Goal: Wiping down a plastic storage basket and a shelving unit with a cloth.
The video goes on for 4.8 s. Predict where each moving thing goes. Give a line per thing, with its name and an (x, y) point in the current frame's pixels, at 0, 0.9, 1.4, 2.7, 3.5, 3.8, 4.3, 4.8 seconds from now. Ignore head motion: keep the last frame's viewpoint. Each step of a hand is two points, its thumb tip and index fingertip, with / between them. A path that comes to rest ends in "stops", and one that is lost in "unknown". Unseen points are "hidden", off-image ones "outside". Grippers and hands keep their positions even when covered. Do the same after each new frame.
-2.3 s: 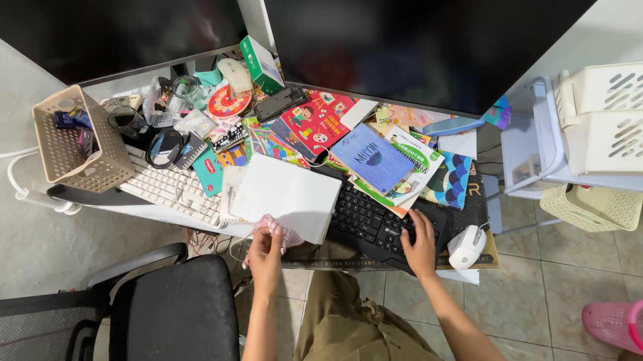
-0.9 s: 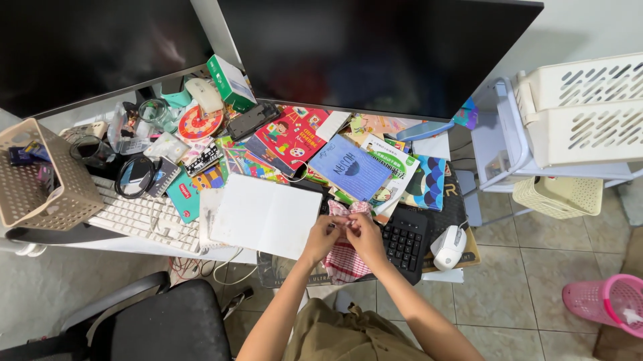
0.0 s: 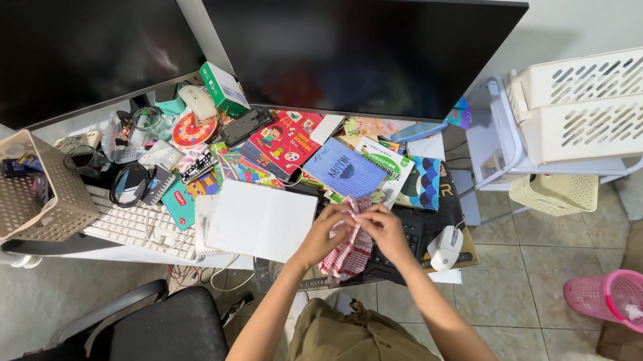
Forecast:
red and white checked cloth: (348, 244) (381, 234) (384, 252) (340, 250) (361, 169) (367, 161) (348, 224) (345, 204)
left hand: (347, 231)/(353, 222) (303, 245)/(309, 237) (197, 221)/(211, 218) (331, 227)/(328, 220) (283, 93)/(274, 96) (290, 189)/(285, 172) (303, 290)/(311, 285) (311, 208)/(294, 186)
right hand: (360, 222)/(357, 218) (439, 213)/(441, 202) (601, 228)/(587, 225) (402, 190)/(396, 179) (453, 100)/(456, 99) (491, 166)/(513, 138) (410, 285)/(404, 279) (377, 201)/(378, 183)

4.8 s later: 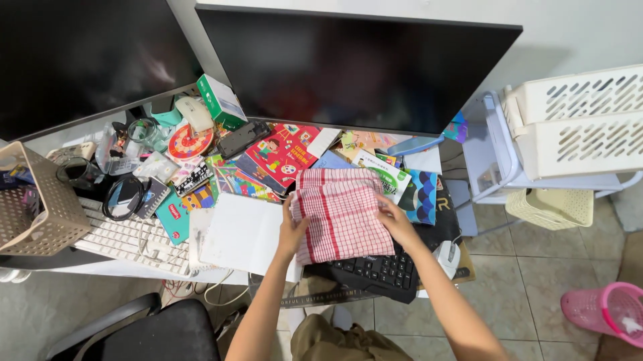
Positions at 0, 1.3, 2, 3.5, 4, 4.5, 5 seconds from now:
red and white checked cloth: (342, 215) (344, 206) (349, 204) (376, 215) (411, 229) (475, 244) (542, 231)
left hand: (307, 218)/(291, 195) (313, 250)/(317, 231) (306, 191)/(305, 185) (350, 228)/(352, 208) (353, 225)/(355, 211) (407, 223)/(410, 213) (435, 202)/(437, 196)
right hand: (374, 212)/(375, 194) (391, 241)/(384, 231) (385, 184)/(390, 184) (388, 215)/(379, 211) (418, 231)/(417, 223) (485, 250)/(477, 237) (555, 232)/(543, 224)

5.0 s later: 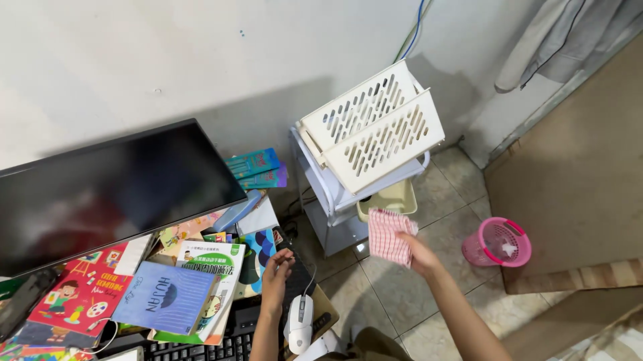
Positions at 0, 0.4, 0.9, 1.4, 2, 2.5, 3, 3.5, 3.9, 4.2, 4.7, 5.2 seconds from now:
red and white checked cloth: (391, 237) (430, 130) (411, 112) (408, 110) (415, 112) (392, 126) (425, 85) (425, 104) (400, 143) (403, 142) stops
white two-tier plastic storage basket: (372, 126) (372, 126) (382, 121) (379, 111) (381, 104) (360, 126) (370, 108) (378, 98) (372, 106) (381, 98) (368, 112) (365, 112)
bunch of metal keys: hidden hidden hidden hidden hidden hidden (423, 70) (423, 70) (423, 70) (423, 70) (423, 70) (397, 110)
left hand: (285, 262)/(287, 251) (299, 206)/(302, 199) (320, 163)/(326, 172) (310, 161)/(319, 171) (285, 147)/(270, 148) (284, 189)/(263, 188) (327, 173)/(289, 172) (336, 165)/(298, 161) (335, 172)/(296, 166) (350, 161)/(303, 156) (391, 160)/(393, 141) (380, 126)/(368, 118)
right hand: (398, 235)/(391, 228) (436, 142)/(434, 131) (421, 111)/(423, 102) (410, 106)/(414, 102) (416, 114)/(411, 110) (395, 123)/(390, 118) (430, 95)/(451, 81) (430, 96)/(428, 91) (408, 136)/(397, 130) (410, 136)/(403, 130) (410, 134)/(404, 126) (407, 130)/(403, 121)

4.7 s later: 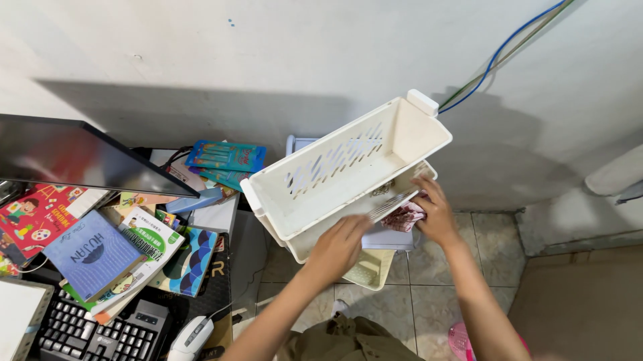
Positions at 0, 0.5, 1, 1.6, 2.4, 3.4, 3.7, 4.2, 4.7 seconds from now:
red and white checked cloth: (403, 216) (404, 212) (407, 207) (411, 205) (414, 213) (331, 244) (378, 215) (325, 231) (411, 181)
white two-tier plastic storage basket: (347, 178) (341, 178) (340, 173) (360, 170) (359, 181) (376, 190) stops
bunch of metal keys: (381, 189) (383, 191) (383, 192) (299, 292) (203, 217) stops
left hand: (358, 241)/(369, 222) (394, 179)/(387, 162) (382, 208)/(382, 194) (317, 289)/(328, 272) (276, 215)/(262, 191) (307, 229)/(278, 198) stops
right hand: (414, 212)/(410, 200) (414, 204)/(413, 192) (420, 203)/(416, 191) (419, 199)/(419, 187) (422, 208)/(422, 196) (354, 243)/(339, 221) (384, 214)/(371, 210) (332, 248)/(316, 235) (422, 192)/(417, 186)

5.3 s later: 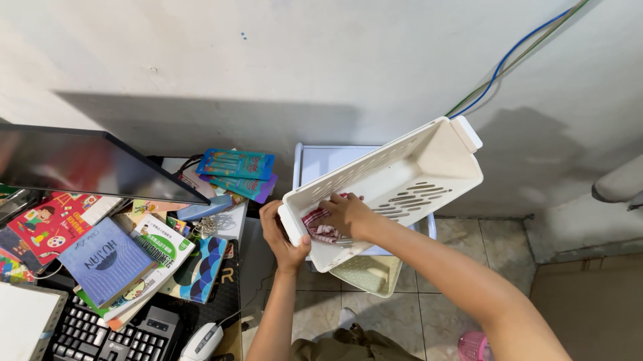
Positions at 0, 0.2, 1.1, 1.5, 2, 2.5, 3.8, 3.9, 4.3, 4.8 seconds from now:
red and white checked cloth: (327, 221) (348, 201) (415, 174) (345, 237) (386, 204) (409, 207) (330, 229) (330, 230) (325, 197) (317, 221)
right hand: (334, 229)/(314, 227) (360, 215)/(351, 198) (413, 183)/(415, 180) (358, 246)/(341, 225) (402, 214)/(396, 210) (427, 204)/(410, 196) (346, 236)/(338, 233) (340, 243)/(330, 240) (345, 222)/(339, 214) (321, 227)/(305, 210)

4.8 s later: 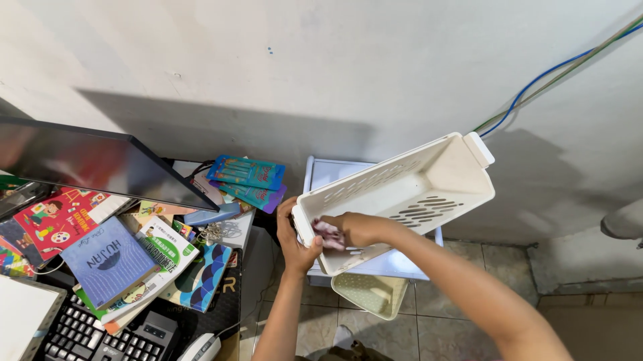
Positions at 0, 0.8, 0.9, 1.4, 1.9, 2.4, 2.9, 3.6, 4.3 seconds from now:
red and white checked cloth: (329, 236) (362, 182) (397, 168) (484, 162) (425, 171) (361, 263) (410, 230) (339, 246) (422, 195)
white two-tier plastic storage basket: (393, 201) (391, 197) (390, 197) (392, 198) (393, 203) (393, 203) (385, 196) (369, 186) (370, 193)
left hand: (324, 234)/(299, 203) (316, 226)/(295, 196) (317, 227)/(296, 196) (322, 231)/(298, 198) (325, 240)/(299, 204) (324, 240)/(298, 203) (314, 230)/(291, 193) (293, 202)/(279, 190) (295, 204)/(280, 181)
right hand: (332, 242)/(317, 224) (379, 202)/(366, 200) (414, 191)/(399, 188) (458, 190)/(459, 180) (448, 177)/(439, 160) (383, 272)/(352, 258) (399, 251)/(405, 238) (332, 261)/(339, 249) (406, 205)/(431, 186)

